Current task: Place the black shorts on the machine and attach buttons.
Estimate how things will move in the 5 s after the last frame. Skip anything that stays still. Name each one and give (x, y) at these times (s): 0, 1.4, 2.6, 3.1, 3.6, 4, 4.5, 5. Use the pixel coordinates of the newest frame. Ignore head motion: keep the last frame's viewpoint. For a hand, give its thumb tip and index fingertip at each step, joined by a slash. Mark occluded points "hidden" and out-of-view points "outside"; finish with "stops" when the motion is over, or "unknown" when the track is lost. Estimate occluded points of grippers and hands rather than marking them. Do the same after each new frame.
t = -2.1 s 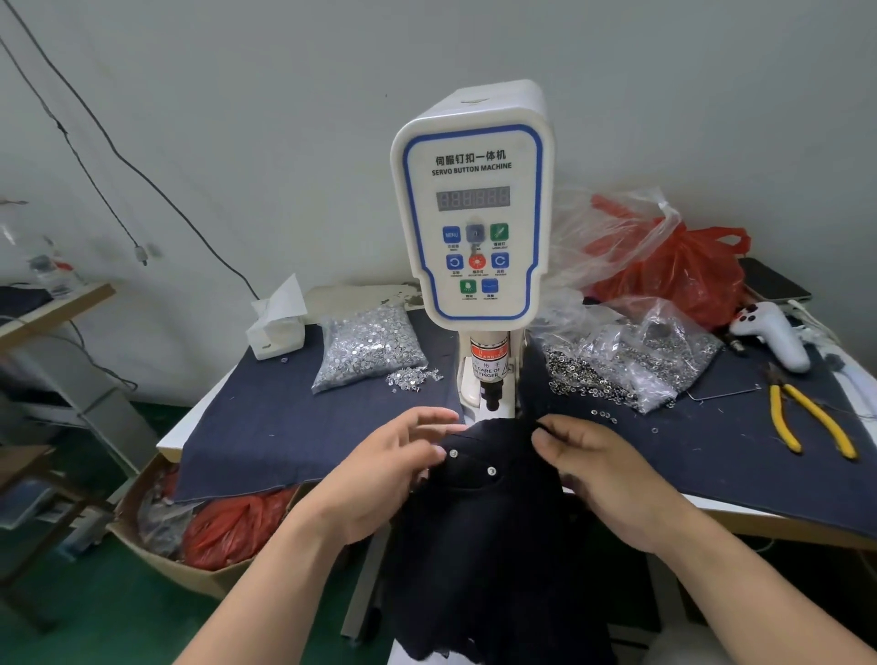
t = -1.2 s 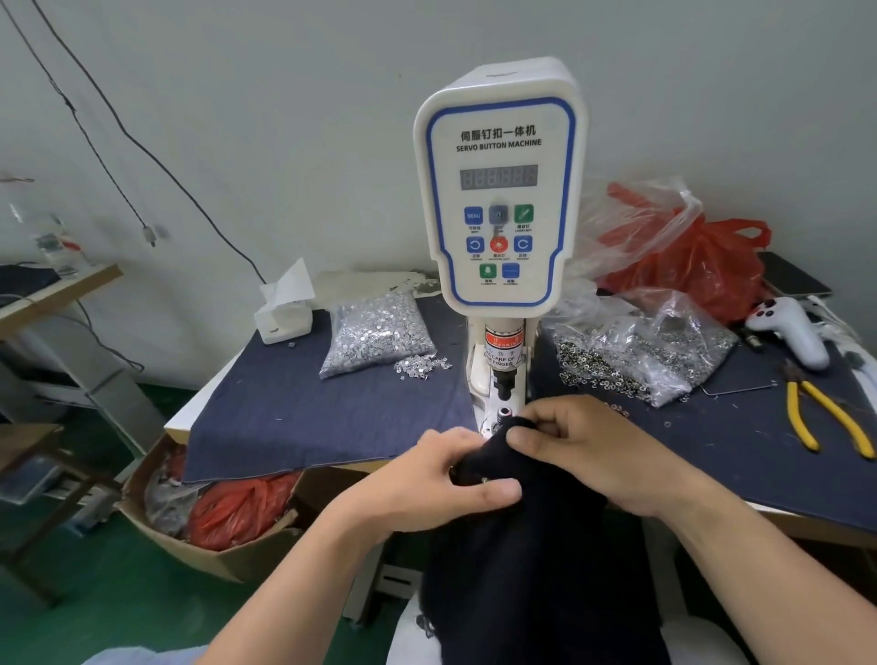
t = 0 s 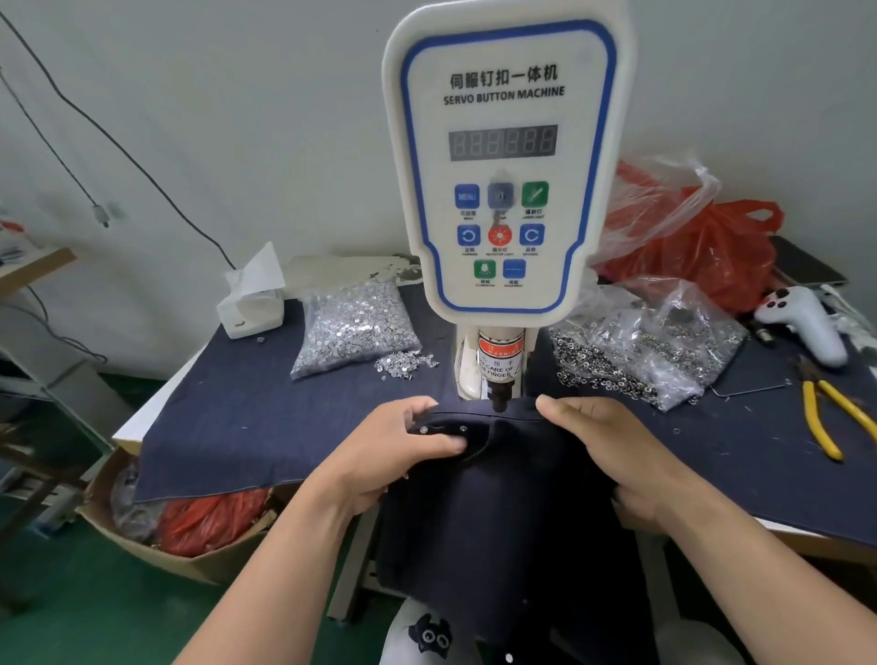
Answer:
black shorts: (510, 528) (514, 543) (511, 540) (510, 540) (512, 539) (511, 535) (513, 540) (485, 578)
left hand: (468, 443)/(464, 430) (460, 405)/(464, 432) (460, 412)/(459, 436) (460, 412)/(463, 431) (463, 412)/(465, 434) (463, 411)/(467, 430) (464, 408)/(469, 430) (475, 430)/(488, 458)
right hand: (533, 394)/(529, 436) (539, 401)/(557, 448) (540, 409)/(567, 452) (537, 412)/(566, 453) (537, 416)/(552, 453) (537, 418)/(558, 455) (540, 410)/(551, 452) (510, 476)/(511, 492)

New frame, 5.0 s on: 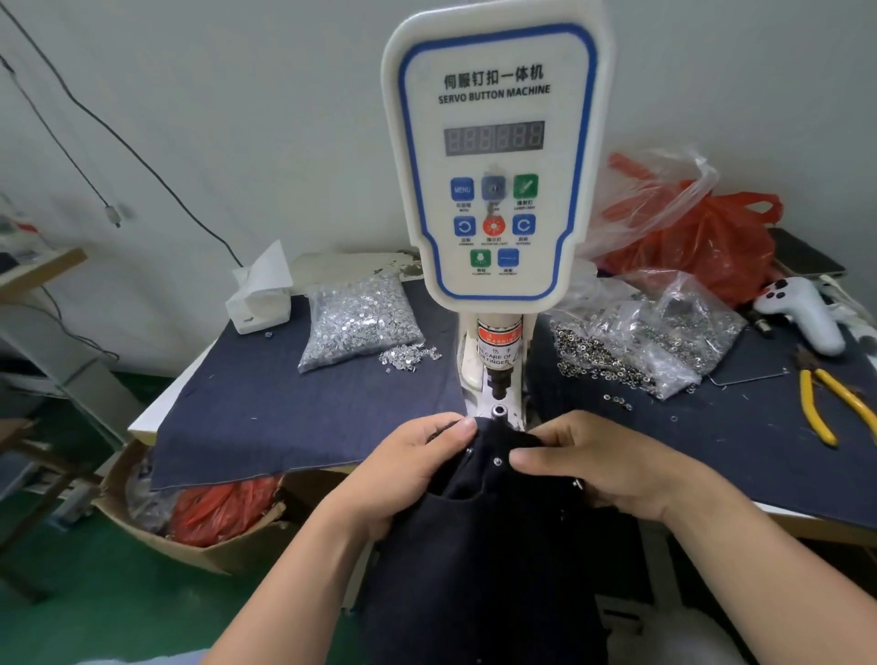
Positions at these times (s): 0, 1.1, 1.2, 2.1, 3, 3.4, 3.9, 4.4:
black shorts: (482, 548) (463, 565) (441, 560) (415, 527) stops
small silver button ring: hidden hidden hidden (570, 378) (502, 396) (500, 398) hidden hidden
small silver button stud: hidden hidden hidden hidden hidden (459, 403) (502, 405) (502, 406)
left hand: (475, 416)/(488, 444) (438, 447)/(471, 437) (424, 430)/(457, 441) (389, 366)/(381, 374) (391, 372)/(401, 368) (455, 403)/(456, 398) (501, 400)/(499, 398) (499, 402)/(495, 408)
right hand: (509, 459)/(511, 476) (635, 365)/(638, 366) (627, 384)/(640, 378) (571, 376)/(572, 385) (501, 396)/(497, 406) (511, 391)/(497, 404) (579, 394)/(553, 404) (578, 393)/(551, 403)

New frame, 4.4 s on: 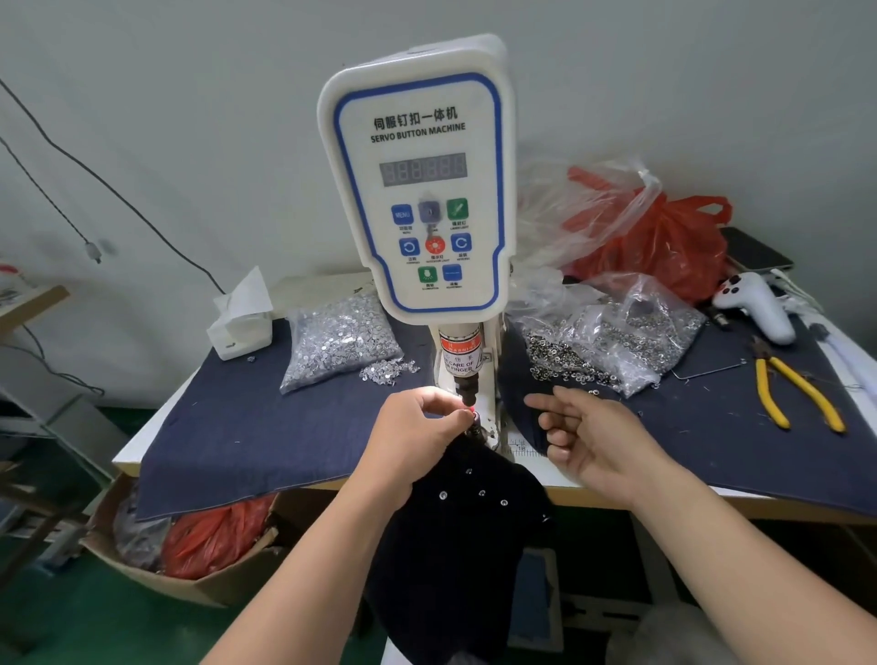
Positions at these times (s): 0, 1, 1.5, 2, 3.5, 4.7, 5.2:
black shorts: (452, 551) (451, 554) (449, 574) (482, 567) (482, 515) stops
left hand: (471, 409)/(467, 415) (414, 388)/(417, 388) (460, 541)/(468, 500) (446, 530)/(428, 494) (437, 407)/(442, 431) (441, 417)/(449, 433) (431, 415)/(449, 434)
right hand: (548, 395)/(522, 407) (473, 540)/(477, 464) (509, 518)/(514, 508) (517, 491)/(533, 486) (513, 403)/(530, 418) (518, 409)/(532, 421) (519, 412)/(535, 422)

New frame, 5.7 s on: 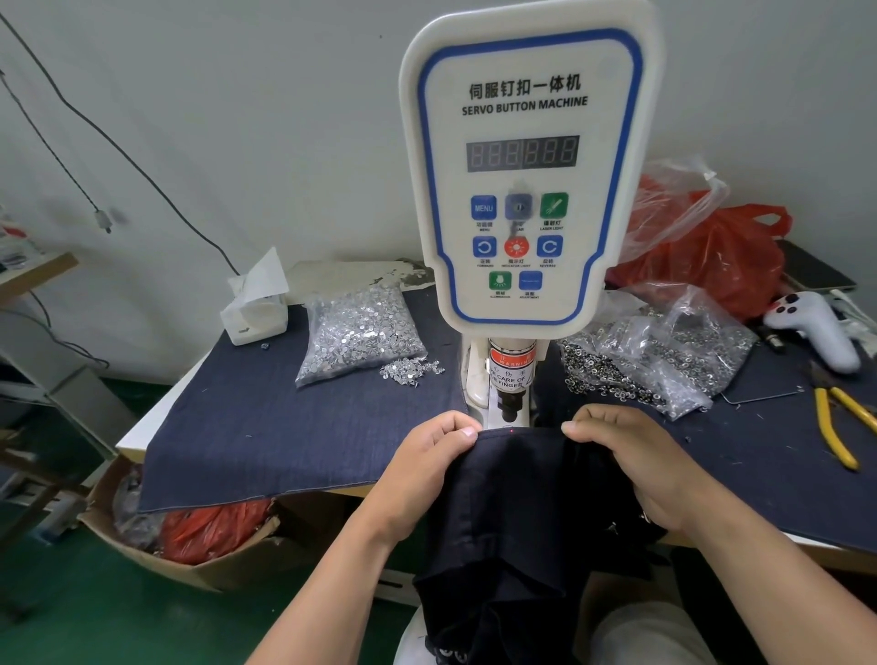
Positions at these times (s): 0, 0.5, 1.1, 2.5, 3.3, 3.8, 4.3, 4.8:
black shorts: (510, 537) (512, 537) (513, 543) (456, 559) (419, 538) stops
small silver button ring: hidden hidden hidden (601, 394) (516, 423) (509, 423) hidden hidden
left hand: (475, 430)/(481, 449) (473, 428)/(481, 449) (454, 417)/(482, 446) (415, 458)/(430, 455) (397, 378)/(402, 377) (407, 376)/(412, 377) (401, 371)/(404, 376) (416, 395)/(432, 393)
right hand: (558, 427)/(580, 443) (560, 428)/(580, 444) (562, 430)/(584, 451) (610, 391)/(605, 391) (510, 433)/(508, 436) (508, 431)/(508, 438) (526, 427)/(507, 430) (622, 403)/(601, 416)

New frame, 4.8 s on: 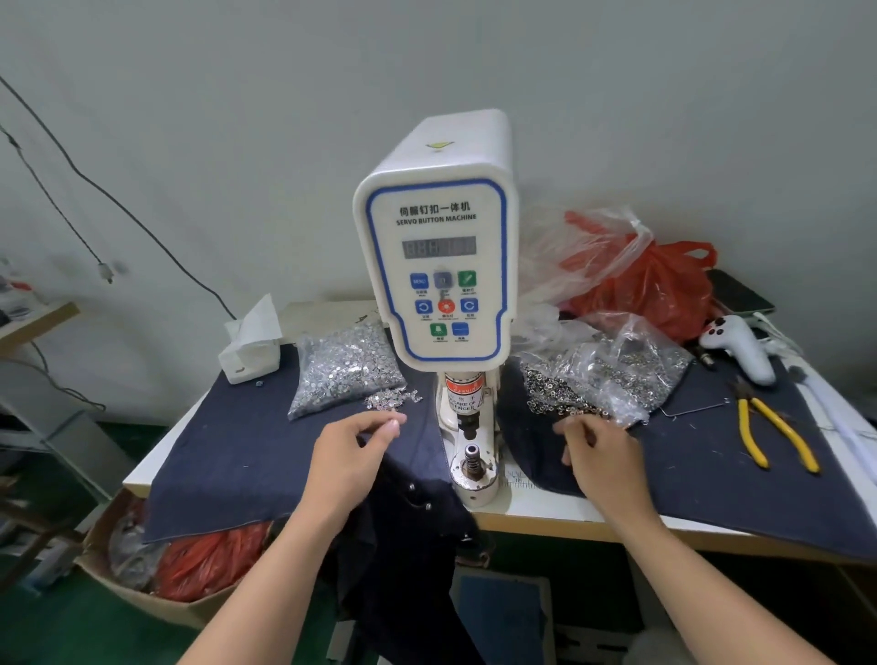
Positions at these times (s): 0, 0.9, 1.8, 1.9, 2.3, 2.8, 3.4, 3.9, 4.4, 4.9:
black shorts: (404, 559) (404, 559) (404, 559) (404, 559) (404, 559) (433, 583) (439, 591) (472, 576) (475, 548) (469, 548)
small silver button stud: (400, 421) (463, 440) (472, 446) (473, 447) (474, 448) hidden hidden hidden hidden hidden
left hand: (392, 421)/(405, 419) (461, 440)/(463, 439) (471, 439)/(455, 451) (470, 440)/(452, 452) (473, 442)/(451, 455) (409, 416)/(420, 458) (448, 483)/(452, 474) (438, 484)/(430, 486) (424, 440)/(418, 461) (422, 444)/(422, 467)
right hand: (570, 420)/(552, 432) (573, 421)/(557, 428) (572, 418)/(560, 434) (573, 419)/(560, 433) (573, 420)/(561, 436) (500, 460)/(499, 467) (466, 517)/(485, 506) (507, 493)/(497, 485) (495, 446)/(497, 458) (495, 446)/(490, 461)

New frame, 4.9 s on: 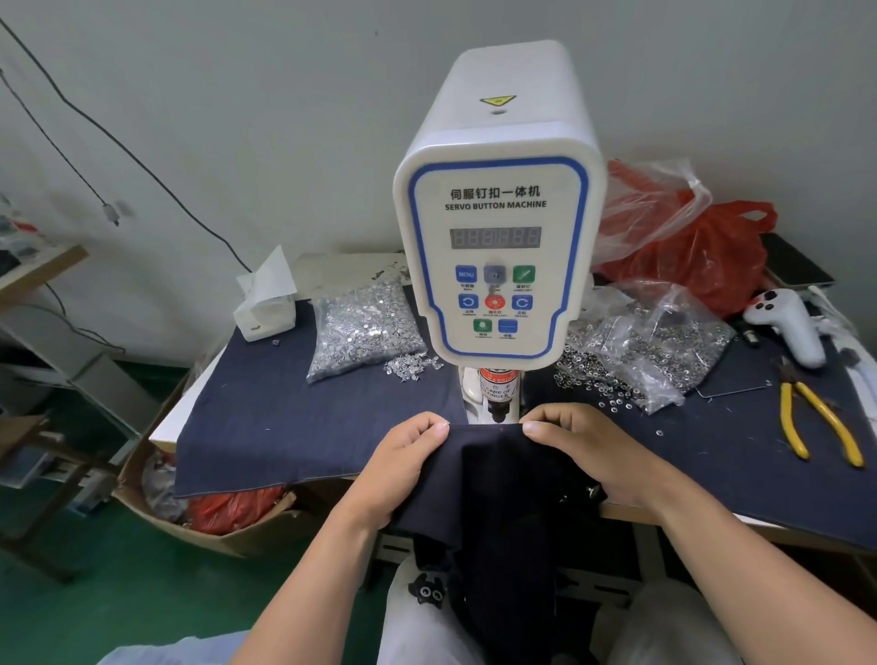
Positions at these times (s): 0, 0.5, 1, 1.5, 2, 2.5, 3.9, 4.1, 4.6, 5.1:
black shorts: (491, 521) (492, 525) (500, 528) (502, 528) (507, 529) (507, 530) (496, 535) (501, 541) (467, 546) (440, 542)
left hand: (448, 422)/(447, 445) (437, 425)/(449, 445) (450, 419)/(454, 442) (464, 417)/(448, 446) (463, 424)/(459, 454) (459, 423)/(456, 451) (446, 431)/(466, 443) (449, 475)/(446, 439) (434, 479)/(430, 434) (382, 416)/(400, 398)
right hand: (523, 427)/(517, 442) (532, 426)/(511, 428) (538, 423)/(522, 429) (529, 425)/(532, 441) (536, 428)/(543, 444) (536, 425)/(542, 441) (534, 424)/(521, 428) (539, 430)/(520, 421) (600, 411)/(611, 410) (620, 400)/(618, 411)

